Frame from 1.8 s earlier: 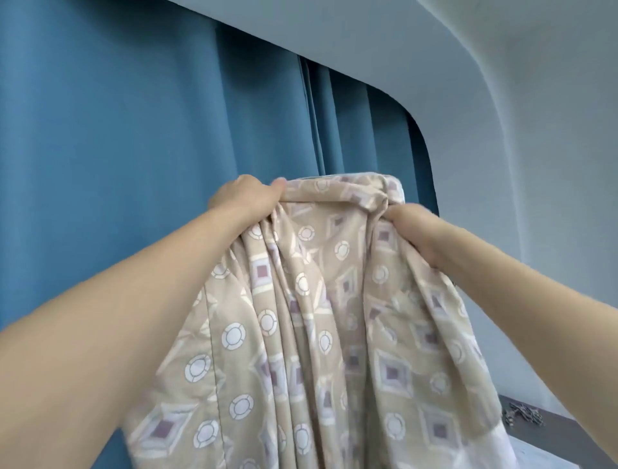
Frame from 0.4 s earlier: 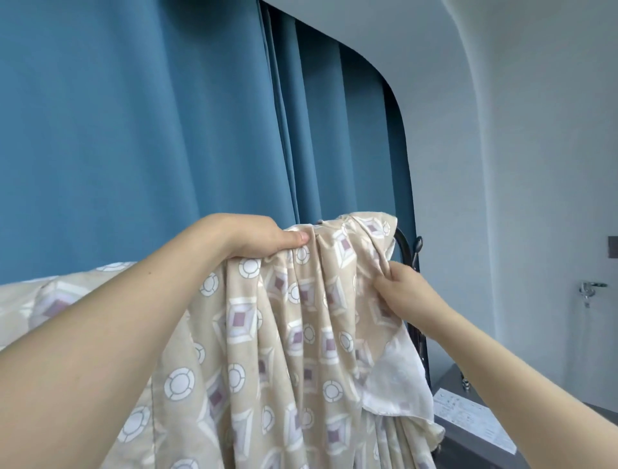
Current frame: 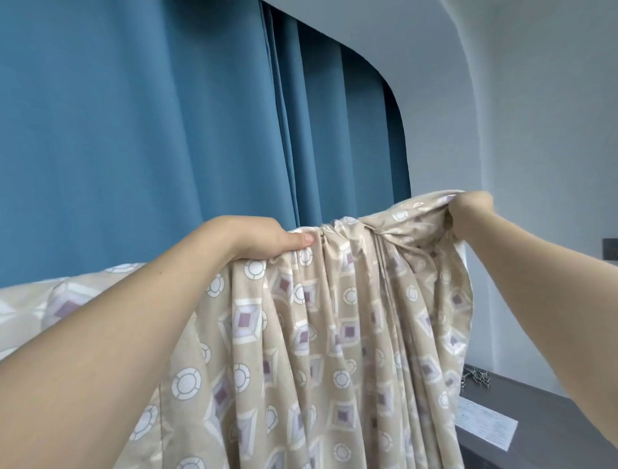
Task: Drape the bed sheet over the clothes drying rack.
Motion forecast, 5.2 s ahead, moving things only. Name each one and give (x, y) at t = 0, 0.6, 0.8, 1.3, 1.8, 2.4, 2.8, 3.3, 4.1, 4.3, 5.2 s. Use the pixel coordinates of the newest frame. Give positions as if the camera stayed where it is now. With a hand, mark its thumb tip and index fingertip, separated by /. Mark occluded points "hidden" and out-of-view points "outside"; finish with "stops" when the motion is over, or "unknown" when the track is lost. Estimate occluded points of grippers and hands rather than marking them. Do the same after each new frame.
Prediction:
beige patterned bed sheet: (314, 353) (294, 353) (278, 317) (262, 369) (219, 443) (196, 437) (148, 459) outside hidden hidden hidden
left hand: (317, 236)/(290, 263) (268, 207)/(260, 223) (174, 110)/(173, 113) (172, 271)/(153, 278) outside outside outside outside unknown

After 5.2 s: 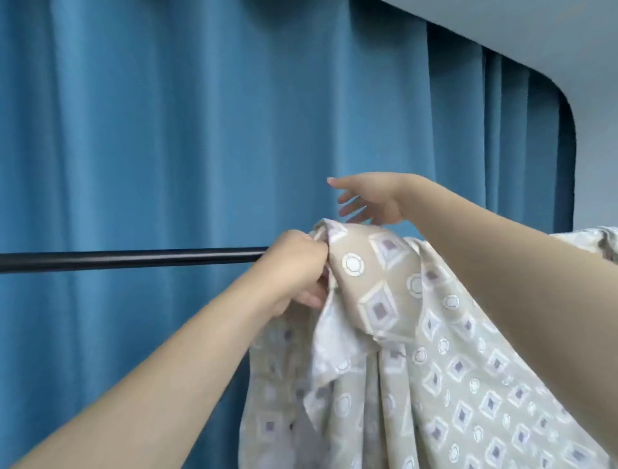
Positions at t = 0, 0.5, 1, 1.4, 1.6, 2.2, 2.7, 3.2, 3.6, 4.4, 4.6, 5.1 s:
beige patterned bed sheet: (439, 367) (406, 372) (267, 396) (187, 463) (197, 463) (116, 375) outside outside (41, 414) (227, 419) (256, 370) (272, 295)
left hand: (325, 249)/(333, 263) (282, 173)/(277, 162) (81, 158)/(77, 170) (76, 351)/outside (72, 361)/(15, 403) outside outside outside outside (207, 229)/(191, 245) (200, 168)/(187, 184) (189, 161)/(194, 162)
right hand: (327, 184)/(335, 208) (320, 233)/(338, 260) (132, 222)/(169, 228) (145, 272)/(150, 272) (136, 263)/(136, 271) (34, 174)/(59, 196) outside outside (13, 271)/(40, 271) (320, 255)/(327, 262) (315, 203)/(325, 218) (277, 177)/(275, 183)

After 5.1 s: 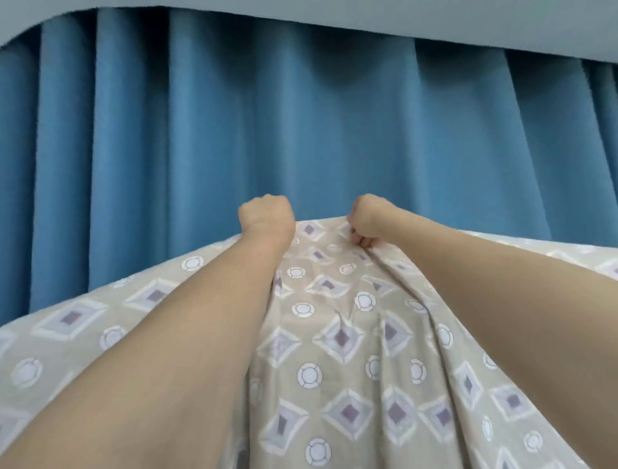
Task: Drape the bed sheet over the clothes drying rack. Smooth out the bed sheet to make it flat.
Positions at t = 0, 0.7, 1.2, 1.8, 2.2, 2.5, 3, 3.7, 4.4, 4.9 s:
beige patterned bed sheet: (357, 363) outside outside (544, 444) outside outside outside outside outside outside
left hand: (271, 221)/(275, 221) (360, 289)/(324, 324) (551, 341)/(499, 308) outside/(571, 293) (616, 288)/(577, 298) outside outside outside outside outside
right hand: (356, 229)/(354, 235) (441, 288)/(456, 309) (553, 295)/(548, 306) (515, 309)/(514, 310) outside outside outside outside outside outside

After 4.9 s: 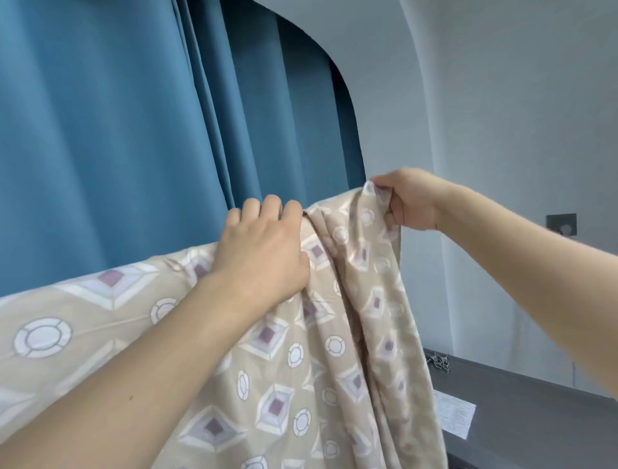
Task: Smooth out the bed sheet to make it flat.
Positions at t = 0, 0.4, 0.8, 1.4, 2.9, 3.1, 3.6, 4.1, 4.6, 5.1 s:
beige patterned bed sheet: (251, 363) (239, 351) (272, 336) (270, 345) (229, 340) (220, 324) (221, 377) (219, 429) (244, 373) (262, 359)
left hand: (299, 245)/(289, 224) (336, 257)/(310, 249) (282, 170)/(288, 180) (282, 219)/(270, 233) (192, 169)/(207, 166) (83, 119)/(86, 112) (283, 261)/(276, 233) (251, 238)/(265, 220) (223, 227)/(238, 229) (232, 243)/(231, 250)
right hand: (370, 181)/(364, 193) (329, 145)/(334, 164) (332, 199)/(330, 211) (371, 256)/(371, 275) (343, 177)/(337, 190) (319, 173)/(319, 179) (369, 203)/(371, 217) (362, 344)/(359, 346) (391, 163)/(378, 153) (369, 230)/(374, 252)

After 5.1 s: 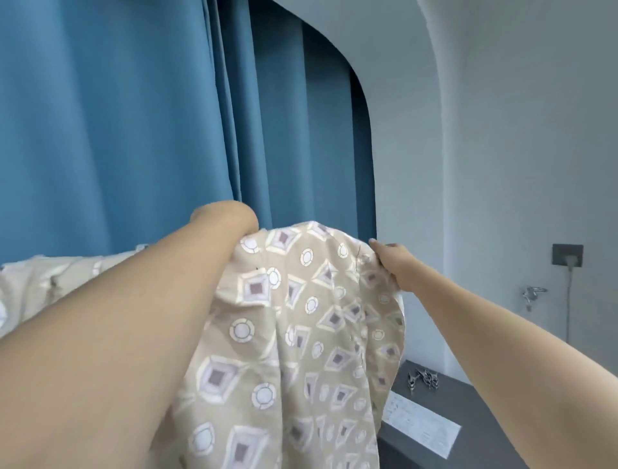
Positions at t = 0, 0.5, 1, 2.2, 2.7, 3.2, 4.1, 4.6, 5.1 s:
beige patterned bed sheet: (251, 358) (184, 444) outside outside outside outside (168, 420) (289, 374) (303, 349)
left hand: (235, 242)/(233, 249) (243, 270)/(246, 236) (75, 289)/(96, 248) outside outside unknown
right hand: (370, 243)/(372, 265) (389, 285)/(410, 269) (241, 271)/(231, 211) outside outside outside (425, 310)/(416, 310) (388, 268)/(388, 273) (438, 212)/(428, 209)

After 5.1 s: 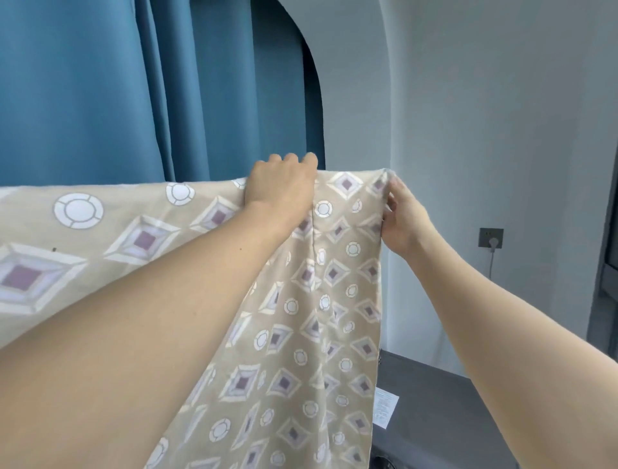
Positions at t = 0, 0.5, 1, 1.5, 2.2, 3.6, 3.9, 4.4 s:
beige patterned bed sheet: (237, 329) (211, 351) (150, 360) (80, 376) (150, 355) (121, 376) outside outside
left hand: (286, 176)/(298, 166) (280, 208)/(285, 195) (159, 184)/(170, 182) (100, 169)/(124, 162) (200, 167)/(196, 171) (186, 189)/(191, 175) outside outside
right hand: (383, 179)/(373, 177) (356, 278)/(349, 276) (284, 199)/(282, 182) (307, 217)/(298, 225) (300, 197)/(311, 209) (295, 171)/(285, 167) (141, 155)/(151, 192) (74, 156)/(96, 213)

